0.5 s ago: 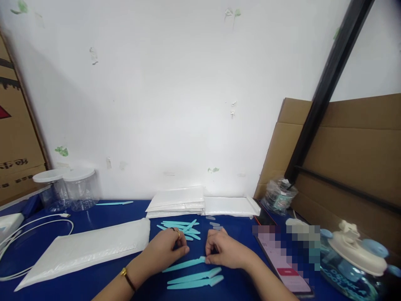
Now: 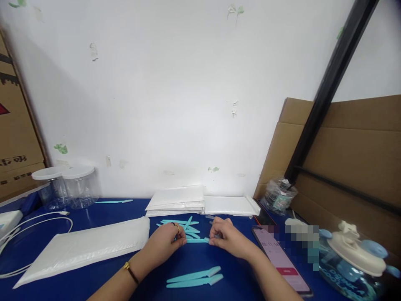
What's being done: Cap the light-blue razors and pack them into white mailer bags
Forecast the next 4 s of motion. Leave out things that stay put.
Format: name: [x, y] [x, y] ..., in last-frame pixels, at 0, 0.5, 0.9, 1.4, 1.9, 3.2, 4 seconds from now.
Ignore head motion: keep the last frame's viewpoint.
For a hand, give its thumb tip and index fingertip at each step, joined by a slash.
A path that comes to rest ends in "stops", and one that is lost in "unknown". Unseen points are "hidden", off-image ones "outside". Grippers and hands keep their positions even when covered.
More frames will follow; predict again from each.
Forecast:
light-blue razor: [194, 241] [181, 235] hidden hidden hidden hidden hidden
light-blue razor: [194, 276] [194, 276] [195, 253] [184, 232] hidden hidden hidden
light-blue razor: [194, 283] [194, 283] [194, 283] [194, 283] [200, 280] [186, 245] [187, 244]
clear plastic razor cap: [216, 269] [216, 269] [214, 255] [216, 237] hidden hidden hidden
clear plastic razor cap: [217, 278] [217, 278] [217, 278] [217, 278] [217, 279] [209, 247] [211, 232]
left hand: [186, 239]/[184, 242] [181, 240]/[181, 235] [192, 259]/[188, 260] [183, 233]/[181, 230] [192, 288]/[189, 282] [185, 237]/[178, 245] [187, 240]/[181, 251]
right hand: [210, 242]/[213, 242] [214, 259]/[215, 254] [213, 263]/[215, 258] [219, 239]/[221, 238] [218, 288]/[216, 278] [215, 246]/[211, 247] [216, 224]/[215, 225]

